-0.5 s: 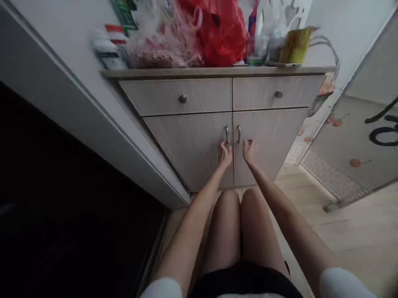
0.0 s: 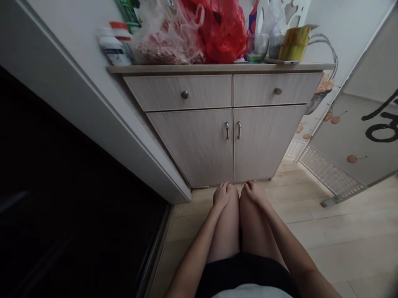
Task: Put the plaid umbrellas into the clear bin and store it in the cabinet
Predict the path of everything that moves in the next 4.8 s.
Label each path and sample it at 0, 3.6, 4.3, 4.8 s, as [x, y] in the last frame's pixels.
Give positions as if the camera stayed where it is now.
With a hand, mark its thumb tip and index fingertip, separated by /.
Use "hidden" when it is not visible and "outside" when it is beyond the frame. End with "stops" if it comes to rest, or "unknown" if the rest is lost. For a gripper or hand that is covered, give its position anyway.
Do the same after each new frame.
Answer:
left-hinged wooden cabinet door: [199, 146] [127, 180] stops
right-hinged wooden cabinet door: [265, 142] [328, 163] [325, 154] [325, 154]
clear plastic bin: hidden [238, 125] [236, 125] [245, 137]
left hand: [228, 186]/[229, 184] [95, 228]/[85, 207] [153, 210]/[153, 204] [219, 169]/[218, 167]
right hand: [246, 184]/[245, 185] [387, 183]/[395, 169] [249, 128]/[249, 127] [250, 149]/[252, 150]

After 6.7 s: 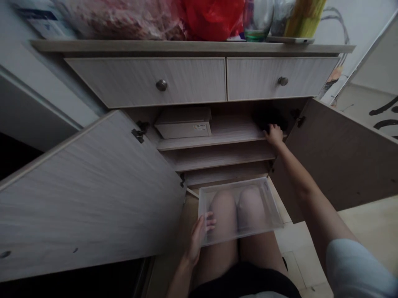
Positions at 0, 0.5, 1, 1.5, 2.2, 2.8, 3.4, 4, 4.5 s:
navy and white plaid umbrella: [267, 125] [259, 129] [239, 203] [231, 197] [235, 194] stops
dark blue folded umbrella: hidden hidden hidden hidden [273, 122] [261, 133] [238, 214] [234, 206] [237, 208]
right hand: [263, 132]/[268, 127] [267, 133]/[267, 132] [262, 203]/[246, 192] [249, 195]/[246, 189] [269, 129]/[273, 125] [269, 141]/[268, 136] [262, 213]/[248, 204] [250, 203]/[247, 201] [274, 130]/[277, 123]

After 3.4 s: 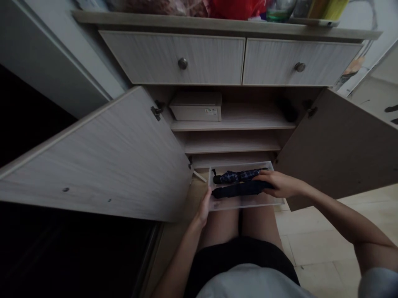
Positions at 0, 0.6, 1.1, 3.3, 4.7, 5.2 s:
clear plastic bin: [243, 186] [243, 187] [243, 188] hidden [245, 186] [262, 179]
black plaid umbrella: [287, 109] [287, 109] [288, 107] [242, 199] [248, 198] [248, 198]
right hand: [264, 189]/[252, 182] [253, 182]/[250, 181] [282, 120]/[286, 112] [267, 197]/[252, 189] [271, 179]/[263, 180] [289, 183]/[281, 180]

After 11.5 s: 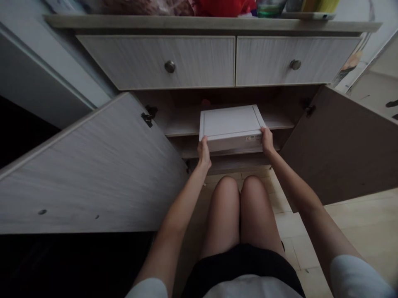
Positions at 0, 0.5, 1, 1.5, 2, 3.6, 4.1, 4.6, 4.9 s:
left-hinged wooden cabinet door: [104, 174] [104, 174] [104, 174] [104, 174] [104, 174] [104, 174] [106, 178] [167, 163] [189, 146]
right-hinged wooden cabinet door: [342, 147] [342, 147] [342, 147] [342, 147] [342, 147] [342, 147] [336, 150] [309, 149] [287, 137]
white box cover: [231, 129] [229, 118] [229, 116] [228, 112] [227, 108] [230, 108] stops
left hand: [203, 135]/[207, 136] [205, 120]/[206, 123] [224, 127]/[217, 115] [223, 119]/[217, 107] [223, 112]/[217, 101] unknown
right hand: [262, 128]/[255, 123] [256, 115]/[253, 115] [239, 130]/[238, 117] [236, 121]/[237, 109] [236, 114]/[237, 103] unknown

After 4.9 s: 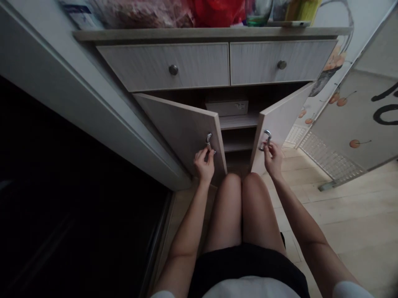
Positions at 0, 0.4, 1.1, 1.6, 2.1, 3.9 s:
left-hinged wooden cabinet door: [190, 141] [194, 134] [192, 129] [192, 130] [192, 130] [192, 139]
right-hinged wooden cabinet door: [279, 131] [268, 127] [267, 122] [266, 124] [266, 124] [273, 130]
left hand: [212, 150]/[211, 149] [225, 133]/[225, 134] [228, 122]/[227, 124] [228, 123]/[226, 122] [224, 167]/[221, 160] [219, 131]/[221, 137]
right hand: [266, 147]/[262, 145] [242, 129]/[240, 131] [235, 119]/[235, 121] [234, 119]/[234, 120] [244, 163]/[243, 156] [255, 129]/[251, 137]

